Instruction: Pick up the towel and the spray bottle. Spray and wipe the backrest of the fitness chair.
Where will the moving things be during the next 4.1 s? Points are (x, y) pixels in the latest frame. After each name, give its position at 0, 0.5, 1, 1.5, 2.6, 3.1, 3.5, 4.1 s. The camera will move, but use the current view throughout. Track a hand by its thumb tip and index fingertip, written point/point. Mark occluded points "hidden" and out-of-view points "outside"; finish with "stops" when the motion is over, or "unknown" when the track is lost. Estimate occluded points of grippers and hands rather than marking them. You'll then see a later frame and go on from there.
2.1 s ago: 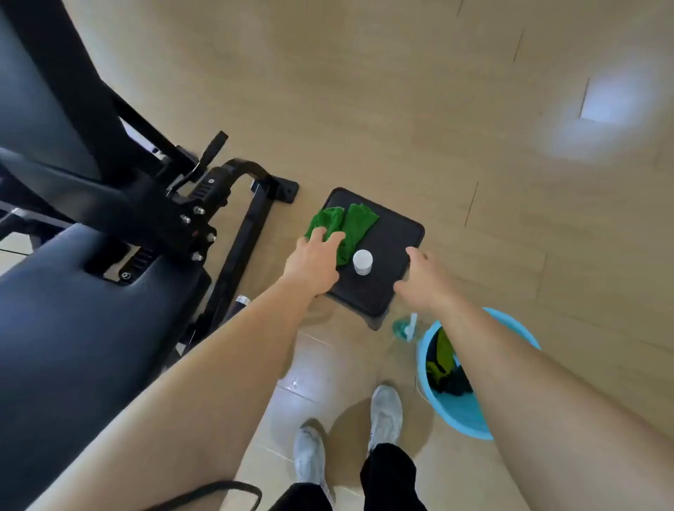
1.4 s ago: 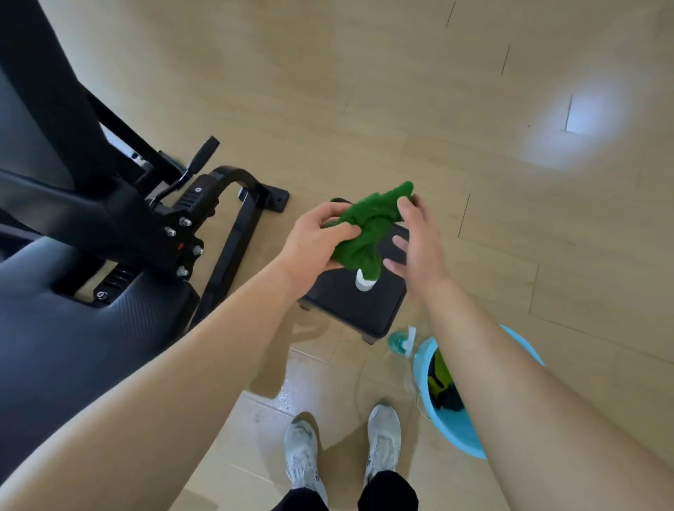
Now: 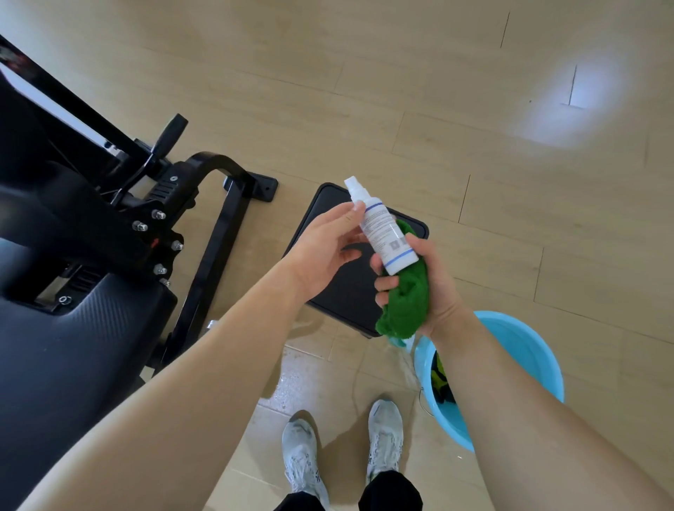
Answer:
green towel: (406, 296) (397, 314) (390, 327) hidden hidden hidden hidden hidden
left hand: (363, 202)/(380, 217) (370, 198)/(379, 216) (367, 205)/(368, 216) outside unknown
right hand: (393, 240)/(365, 241) (389, 256)/(363, 260) (386, 270)/(356, 266) unknown

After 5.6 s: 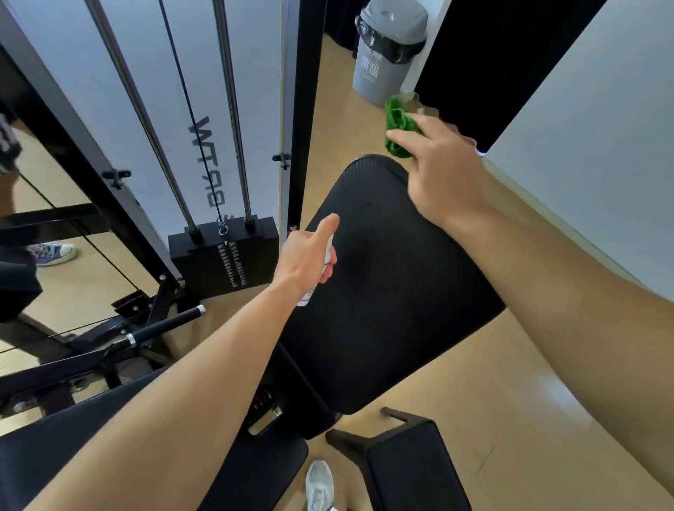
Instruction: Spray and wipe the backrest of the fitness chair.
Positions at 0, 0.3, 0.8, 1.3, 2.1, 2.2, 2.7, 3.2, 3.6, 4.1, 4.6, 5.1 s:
green towel: (400, 127) (337, 273) (298, 258) (289, 282) (280, 259) (267, 307) (257, 323) (346, 246) (334, 250) (308, 285) (319, 308) (341, 338)
small white spray bottle: (319, 269) (292, 268) (272, 298) (259, 348) (251, 343) (240, 348) (237, 349) (290, 366) (299, 394) (286, 418) (286, 426) (300, 412)
left hand: (332, 216)/(333, 263) (300, 210)/(306, 258) (278, 238)/(287, 285) (264, 299)/(272, 340) (255, 302)/(258, 342) (247, 305)/(251, 345) (239, 307)/(245, 345) (297, 324)/(296, 364) (297, 358)/(302, 399) (276, 380)/(294, 422) (277, 386)/(294, 429) (296, 375)/(309, 419)
right hand: (420, 160)/(392, 132) (352, 299)/(346, 296) (325, 279)/(321, 273) (308, 292)/(309, 288) (297, 269)/(289, 266) (285, 325)/(284, 326) (272, 342)/(270, 336) (377, 261)/(363, 254) (361, 275)/(349, 269) (331, 308)/(333, 303) (344, 334)/(340, 326) (366, 368)/(350, 355)

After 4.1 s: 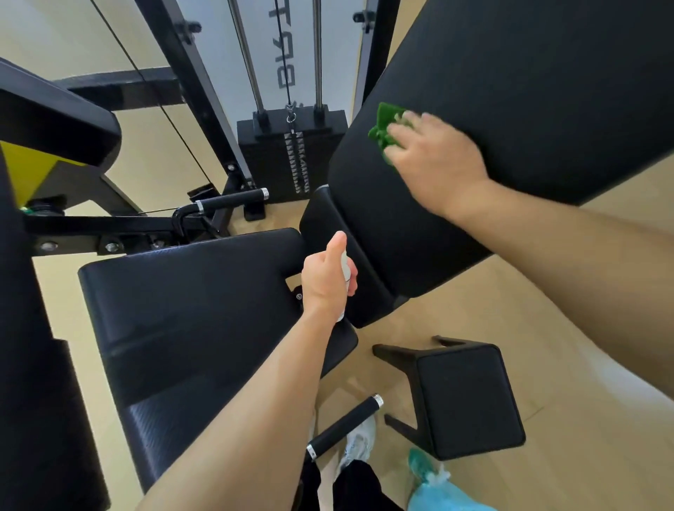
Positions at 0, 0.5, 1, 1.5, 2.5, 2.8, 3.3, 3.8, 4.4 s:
green towel: (386, 129) (397, 161) (420, 197) outside outside outside outside outside outside
small white spray bottle: (344, 276) (343, 285) (363, 260) (504, 98) outside outside outside outside (576, 3)
left hand: (337, 237)/(352, 280) (337, 243)/(351, 290) (363, 216)/(372, 270) outside/(544, 79) outside outside outside outside outside
right hand: (412, 158)/(413, 161) (423, 192)/(418, 190) (445, 235)/(427, 222) outside outside outside outside outside outside

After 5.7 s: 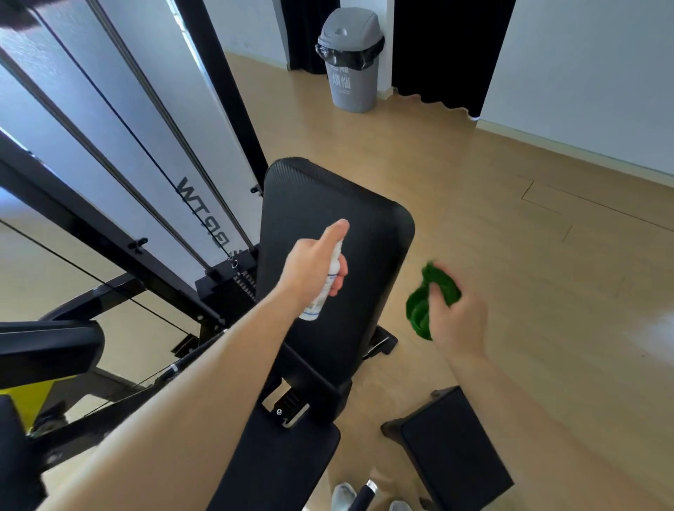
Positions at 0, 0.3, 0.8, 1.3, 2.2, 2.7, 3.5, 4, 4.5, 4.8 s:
green towel: (428, 302) (449, 318) (400, 219) (394, 207) (432, 348) (398, 305) (373, 307) (363, 411) (365, 383) (333, 389)
small white spray bottle: (324, 282) (389, 297) (363, 302) (339, 306) hidden hidden (312, 392) (317, 412) (322, 429) (290, 419)
left hand: (345, 224)/(342, 274) (395, 249)/(393, 301) (389, 272)/(392, 320) (330, 265)/(339, 311) (377, 333)/(378, 378) (347, 365)/(347, 405) (305, 359)/(313, 397) (337, 391)/(333, 426) (333, 412)/(324, 437) (296, 404)/(295, 433)
right hand: (432, 286)/(431, 261) (457, 299)/(461, 276) (399, 219)/(408, 187) (392, 220)/(391, 200) (465, 339)/(448, 330) (420, 299)/(428, 277) (368, 310)/(391, 293) (376, 402)/(384, 384) (381, 378)/(389, 360) (351, 382)/(359, 366)

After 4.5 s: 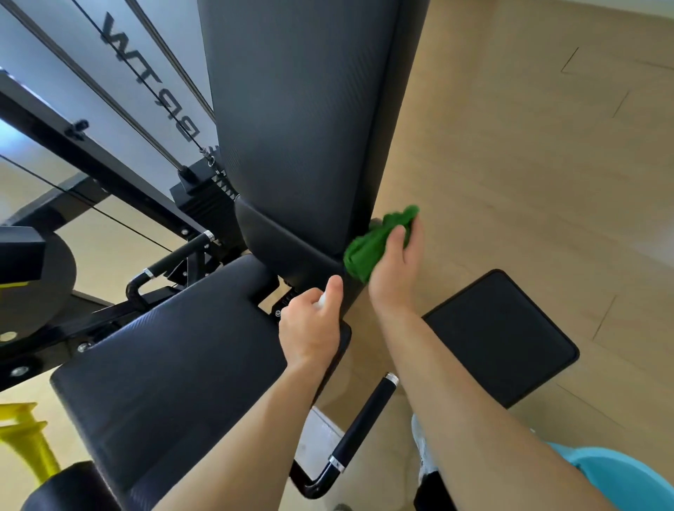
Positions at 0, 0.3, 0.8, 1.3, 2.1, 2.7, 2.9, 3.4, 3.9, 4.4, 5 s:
green towel: (376, 243) (334, 261) (310, 258) (226, 174) outside outside outside outside outside outside (194, 12)
small white spray bottle: (320, 302) (276, 294) (253, 264) (225, 227) outside outside outside (135, 19) (127, 32) (146, 29) (133, 111)
left hand: (333, 275)/(326, 316) (281, 271)/(286, 314) (228, 238)/(254, 284) (211, 155)/(238, 195) outside outside outside outside outside/(144, 3) outside/(160, 3) (133, 46)/(151, 94)
right hand: (399, 228)/(409, 212) (358, 247)/(367, 232) (331, 259)/(342, 249) (223, 149)/(217, 134) outside outside outside outside (179, 26)/(196, 27) outside (187, 71)/(202, 81)

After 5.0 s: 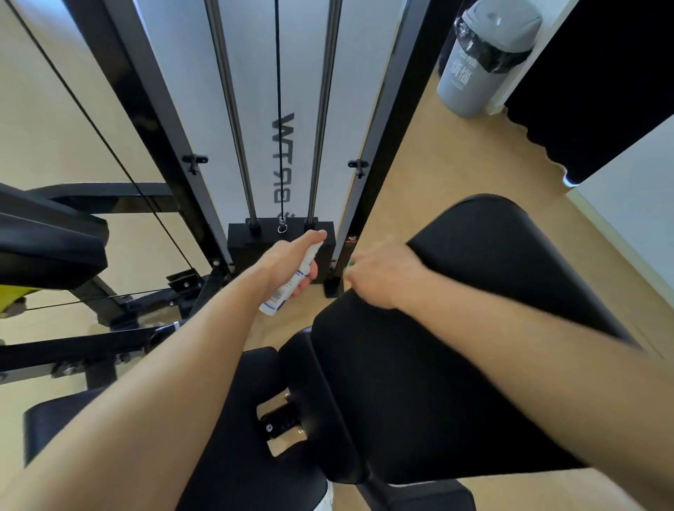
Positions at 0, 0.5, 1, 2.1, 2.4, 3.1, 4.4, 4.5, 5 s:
green towel: (388, 239) (349, 280) (414, 256) (328, 297) (312, 332) outside (270, 360) (275, 362) (280, 341)
small white spray bottle: (291, 280) (277, 307) (295, 308) (257, 333) (271, 357) (293, 433) (267, 433) stops
left hand: (323, 230)/(314, 275) (299, 257)/(299, 299) (320, 269)/(314, 303) (262, 288)/(269, 323) (274, 303)/(283, 339) (295, 376)/(305, 415) (245, 390)/(268, 413) (243, 391)/(266, 412) (239, 395)/(266, 412)
right hand: (353, 277)/(356, 279) (316, 311)/(322, 308) (377, 229)/(391, 233) (305, 329)/(310, 326) (308, 363)/(311, 352) (351, 484)/(356, 490) (276, 373)/(277, 354) (282, 393)/(282, 370) (288, 367)/(288, 348)

